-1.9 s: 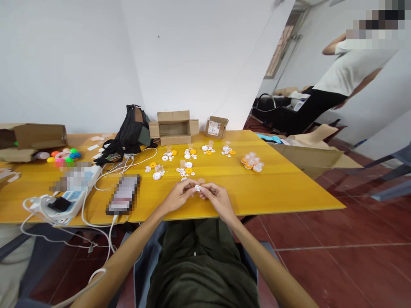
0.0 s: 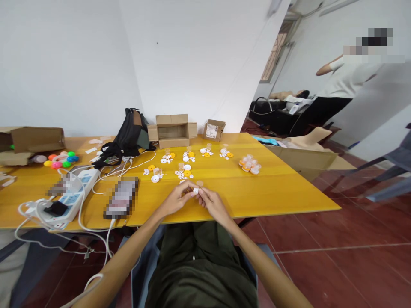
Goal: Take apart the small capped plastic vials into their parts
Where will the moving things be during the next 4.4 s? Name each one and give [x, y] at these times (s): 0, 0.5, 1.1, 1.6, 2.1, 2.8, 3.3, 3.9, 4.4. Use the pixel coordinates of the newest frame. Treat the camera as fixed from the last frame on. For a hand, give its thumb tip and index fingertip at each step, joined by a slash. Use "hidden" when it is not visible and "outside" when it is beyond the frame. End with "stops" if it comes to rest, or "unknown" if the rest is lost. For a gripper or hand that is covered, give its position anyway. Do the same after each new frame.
left hand: [197, 192]/[199, 192] [197, 192]/[199, 192] [197, 193]/[199, 191] [196, 193]/[199, 191] [195, 191]/[197, 192] [190, 193]/[194, 194] [183, 188]/[189, 183] [182, 189]/[188, 186] [190, 191]/[194, 188]

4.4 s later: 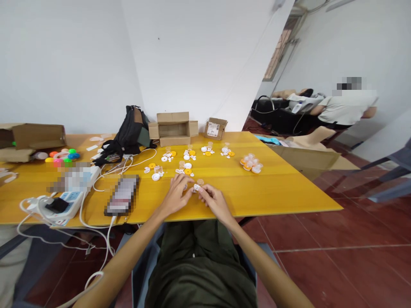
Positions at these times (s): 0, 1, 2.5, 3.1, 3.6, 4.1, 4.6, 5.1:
right hand: [198, 188]/[199, 196] [196, 190]/[196, 195] [198, 188]/[197, 198] [198, 189]/[198, 195] [200, 196]/[198, 197] [203, 196]/[199, 194] [203, 191]/[199, 185] [189, 200]/[189, 186]

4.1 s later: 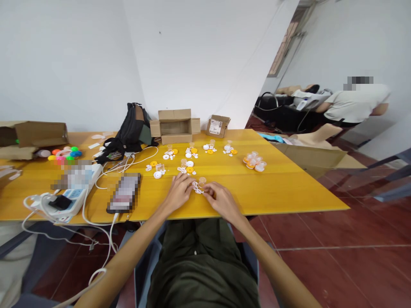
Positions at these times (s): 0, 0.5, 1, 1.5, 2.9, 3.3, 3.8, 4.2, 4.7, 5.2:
clear plastic vial: [202, 181] [202, 182] hidden hidden hidden hidden hidden [209, 162] [212, 160] [212, 160]
bunch of small white printed discs: [198, 190] [199, 190] [199, 190] [197, 189] [209, 174] [207, 166] stops
right hand: [205, 194]/[201, 192] [205, 190]/[201, 183] [191, 198]/[191, 184] [192, 192]/[192, 190] [206, 174]/[207, 177] [204, 166]/[206, 168] [205, 166]/[206, 165] [205, 166]/[206, 165] [216, 169]/[215, 170] [215, 167]/[212, 168]

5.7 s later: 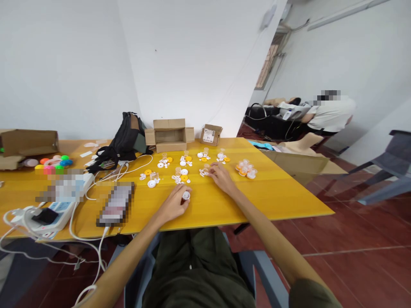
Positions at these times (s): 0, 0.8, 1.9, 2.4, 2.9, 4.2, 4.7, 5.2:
round white cap: [186, 195] [186, 194] [190, 193] [191, 193] [190, 193] [190, 195] [191, 194] [186, 185]
left hand: [185, 201]/[192, 196] [187, 199]/[193, 193] [191, 197]/[196, 189] [192, 196]/[197, 190] [191, 196]/[197, 190] [192, 200]/[195, 195] [190, 199]/[194, 195] [187, 186]/[189, 186]
right hand: [208, 173]/[206, 173] [204, 177]/[202, 176] [193, 196]/[191, 191] [194, 197]/[194, 192] [191, 199]/[191, 192] [190, 201]/[191, 197] stops

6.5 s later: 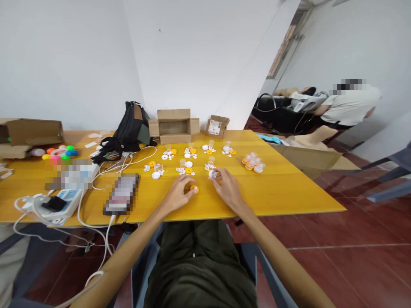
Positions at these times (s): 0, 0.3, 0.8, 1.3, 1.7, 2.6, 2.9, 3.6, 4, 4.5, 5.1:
right hand: [211, 178]/[209, 172] [215, 175]/[212, 171] [215, 175]/[214, 175] [216, 174]/[214, 173] [215, 175]/[215, 175] [222, 178]/[210, 169] [218, 176]/[209, 171] [198, 187]/[195, 189] stops

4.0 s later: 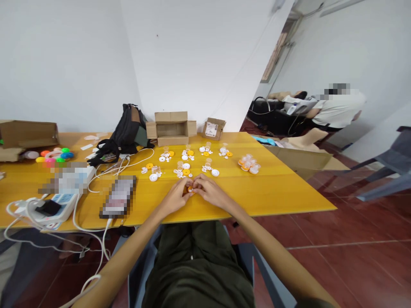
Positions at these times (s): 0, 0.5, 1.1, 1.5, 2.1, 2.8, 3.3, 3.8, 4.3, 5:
left hand: [192, 193]/[195, 188] [191, 193]/[194, 189] [192, 193]/[194, 189] [192, 194]/[195, 190] [192, 193]/[195, 190] [191, 193]/[194, 189] [191, 193]/[193, 189] [191, 194]/[193, 189] [192, 192]/[194, 194] [192, 194]/[191, 197]
right hand: [194, 189]/[193, 192] [194, 189]/[193, 192] [194, 188]/[193, 192] [195, 189]/[194, 192] [196, 189]/[194, 192] [196, 189]/[191, 191] [196, 190]/[189, 189] [208, 181]/[203, 184] [208, 188]/[200, 187] [196, 194]/[190, 195]

